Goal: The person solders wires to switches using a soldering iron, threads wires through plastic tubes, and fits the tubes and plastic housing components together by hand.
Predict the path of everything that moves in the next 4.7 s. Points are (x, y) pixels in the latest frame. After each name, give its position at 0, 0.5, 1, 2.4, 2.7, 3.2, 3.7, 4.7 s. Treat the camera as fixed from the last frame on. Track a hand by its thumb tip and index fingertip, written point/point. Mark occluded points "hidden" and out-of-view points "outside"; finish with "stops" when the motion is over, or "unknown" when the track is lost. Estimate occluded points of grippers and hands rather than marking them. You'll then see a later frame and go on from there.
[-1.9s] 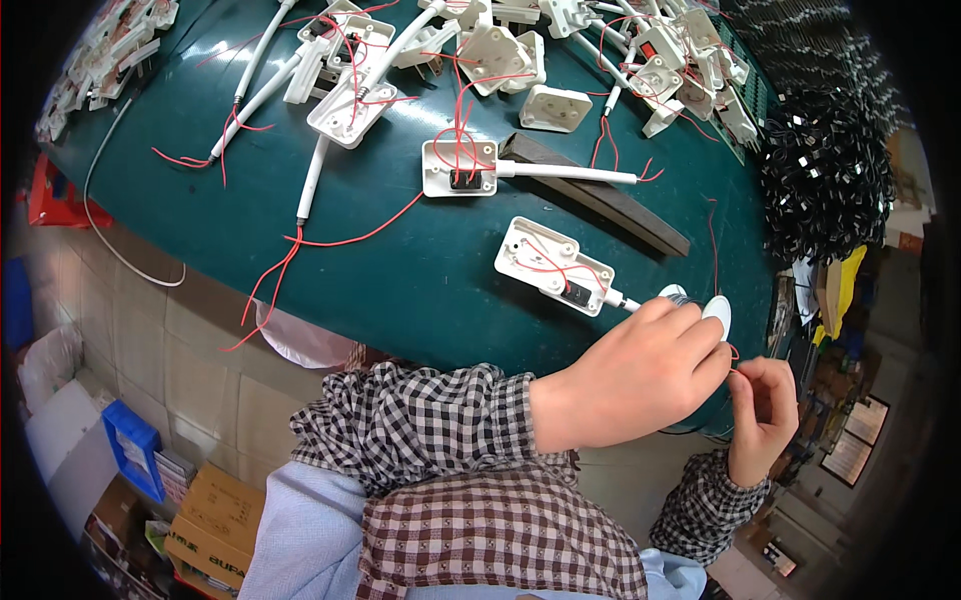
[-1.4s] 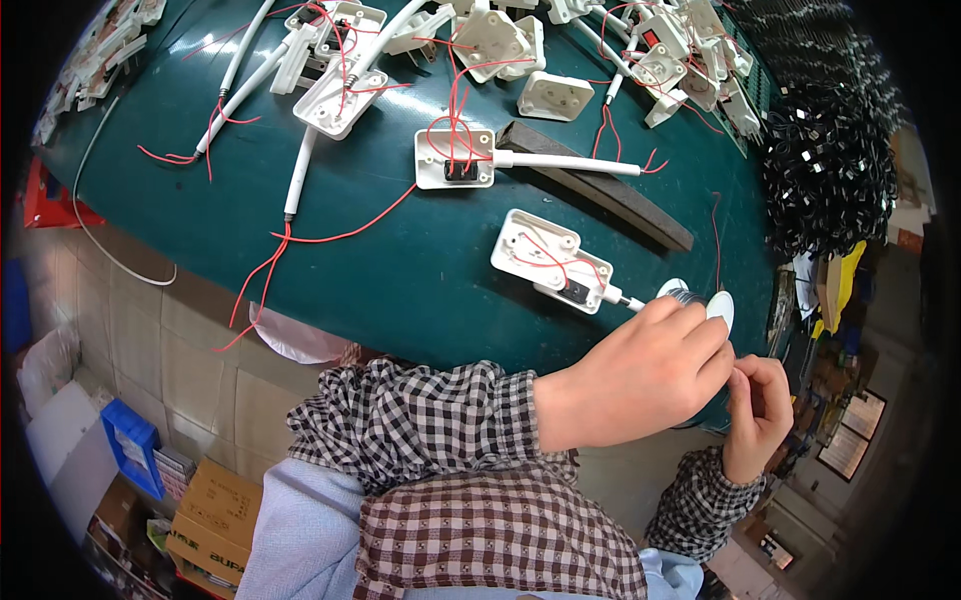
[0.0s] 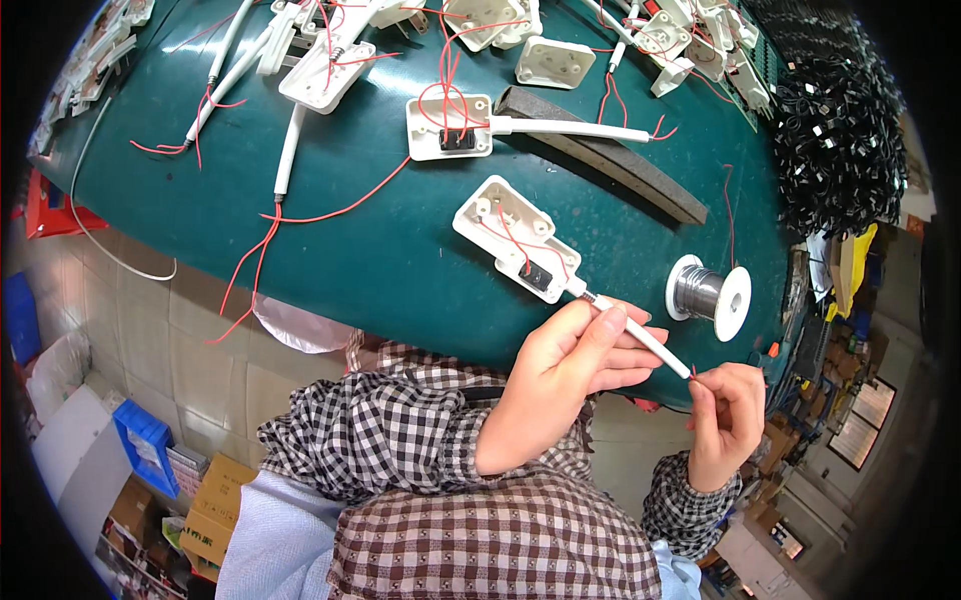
white switch housing with tube and red wires: (538, 267) (538, 246) (530, 242) (555, 260) (560, 260) (538, 256) (555, 260) (566, 270)
left hand: (610, 308)/(637, 315) (580, 284)/(611, 280) (555, 254)/(604, 257) (596, 288)/(621, 288) (598, 286)/(623, 284) unknown
right hand: (699, 382)/(705, 378) (681, 376)/(689, 376) (667, 381)/(676, 382) (665, 413)/(677, 407) (670, 407)/(682, 400) (660, 399)/(661, 400) (653, 402)/(661, 403) (703, 394)/(708, 373)

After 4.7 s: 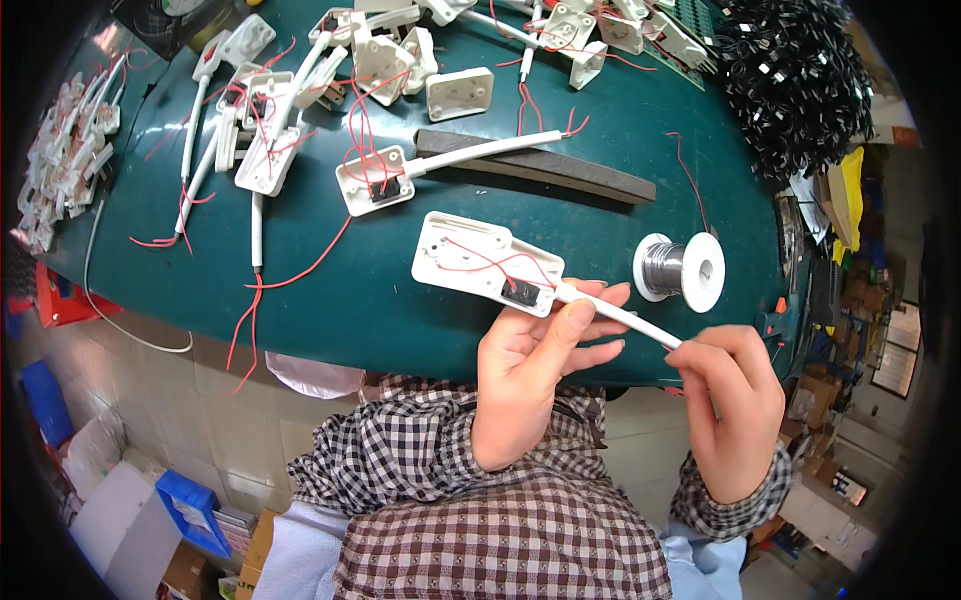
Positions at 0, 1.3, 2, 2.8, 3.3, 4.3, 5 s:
white switch housing with tube and red wires: (520, 282) (535, 298) (579, 227) (709, 265) (665, 274) (560, 286) (561, 279)
left hand: (575, 307)/(591, 281) (580, 296)/(577, 263) (625, 284)/(629, 226) (702, 317)/(692, 324) (590, 260)/(635, 242) (553, 264)/(556, 247) (548, 285)/(550, 275)
right hand: (689, 373)/(685, 351) (588, 293)/(579, 278) (664, 252)/(673, 225) (731, 298)/(732, 287) (652, 311)/(675, 300) (563, 316)/(588, 277) (566, 305)/(593, 257)

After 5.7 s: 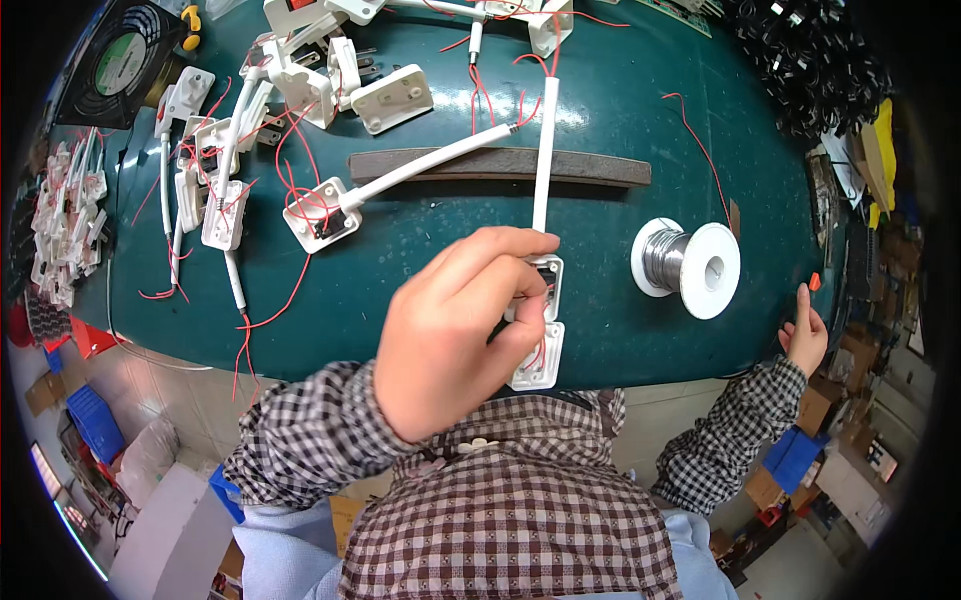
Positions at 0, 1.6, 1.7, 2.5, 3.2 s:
white switch housing with tube and red wires: (547, 285) (570, 263) stops
green soldering gun: (811, 298) (805, 385) (805, 385) (804, 383) (811, 360)
left hand: (526, 299)/(529, 289) (542, 280)/(547, 268) (542, 280)/(548, 267) unknown
right hand: (802, 284)/(803, 309) (772, 416)/(758, 360) (772, 416)/(758, 361) (766, 410)/(751, 369) (781, 398)/(756, 359)

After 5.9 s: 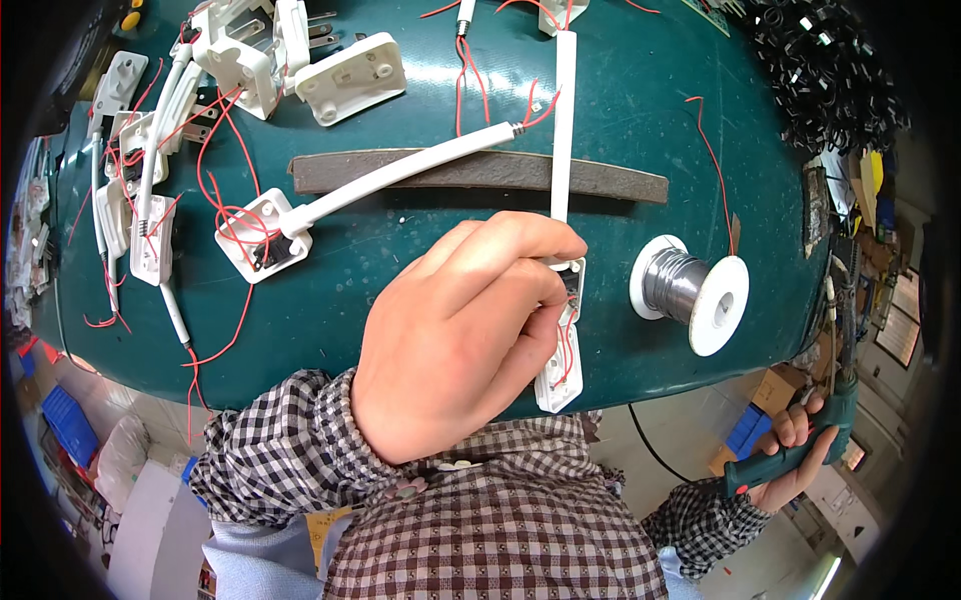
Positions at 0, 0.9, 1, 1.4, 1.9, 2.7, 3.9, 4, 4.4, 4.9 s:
white switch housing with tube and red wires: hidden (564, 290) (565, 291) (533, 296) (607, 360) (535, 503) hidden hidden hidden hidden
green soldering gun: (835, 414) (805, 352) (803, 343) (796, 333) (793, 337) (789, 329) (808, 306) (804, 312) (779, 327) (785, 338)
right hand: (833, 427)/(817, 399) (807, 360)/(794, 339) (806, 351)/(795, 329) (799, 340)/(790, 316) (795, 347)/(792, 324) (794, 341)/(792, 323) (790, 322)/(789, 303) (791, 319)/(789, 302) (783, 337)/(782, 319) (791, 343)/(791, 323)

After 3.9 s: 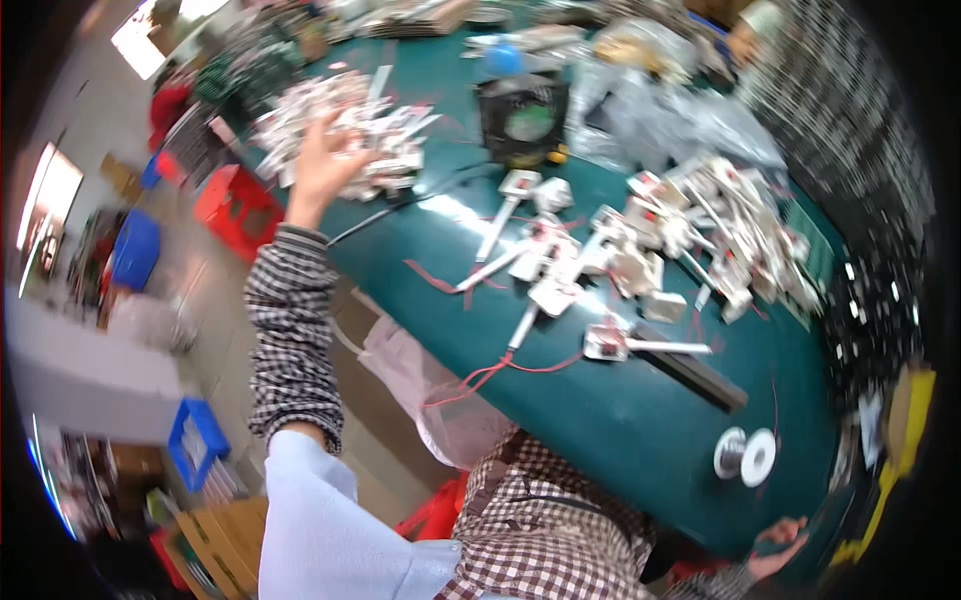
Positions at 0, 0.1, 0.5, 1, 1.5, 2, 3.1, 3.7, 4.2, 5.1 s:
white switch housing with tube and red wires: (354, 123) (342, 142) hidden hidden hidden hidden hidden hidden hidden hidden
green soldering gun: (823, 528) (818, 531) (800, 536) (808, 550) (805, 549) (818, 525) (810, 513) stops
white switch housing with tube and wired plug cover: hidden hidden hidden hidden (770, 177) (748, 157) (728, 250) (751, 377) (713, 434) (691, 424)
left hand: (368, 156)/(341, 117) (361, 155)/(346, 120) (473, 170)/(474, 136) (773, 226)/(775, 216) (788, 197)/(781, 186) (768, 156)/(757, 148) (734, 247)/(735, 211) (768, 386)/(783, 330) (734, 438)/(750, 379) (700, 424)/(723, 391)
right hand: (803, 536)/(807, 520) (805, 532)/(807, 517) (795, 542)/(797, 523) (800, 553)/(804, 534) (796, 556)/(801, 536) (823, 523)/(816, 514) (780, 245)/(789, 237) (802, 390)/(820, 357) (768, 439)/(774, 416) (782, 319)/(780, 313)

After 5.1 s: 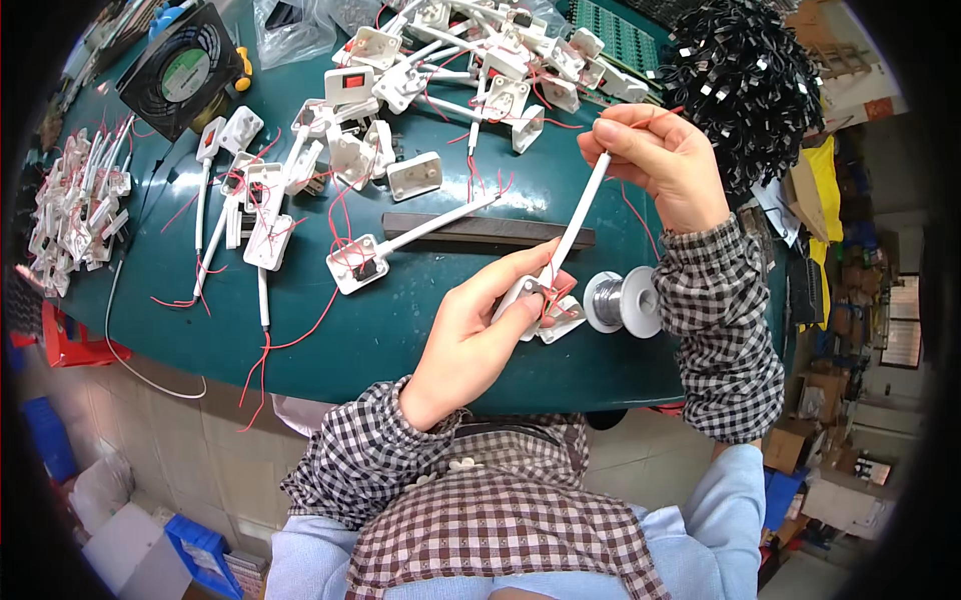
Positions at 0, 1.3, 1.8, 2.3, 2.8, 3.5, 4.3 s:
white switch housing with tube and wired plug cover: (529, 304) (518, 300) (504, 302) (505, 298) (503, 302) stops
left hand: (540, 300)/(556, 244) (533, 307)/(515, 227) (519, 310)/(515, 241) (521, 304)/(513, 237) (522, 306)/(499, 234) (518, 306)/(486, 229) (514, 306)/(477, 231)
right hand: (604, 125)/(599, 119) (552, 314)/(557, 224) (569, 267)/(560, 264) (541, 268)/(534, 251) (534, 283)/(526, 264) (552, 281)/(557, 266) (567, 281)/(563, 277)

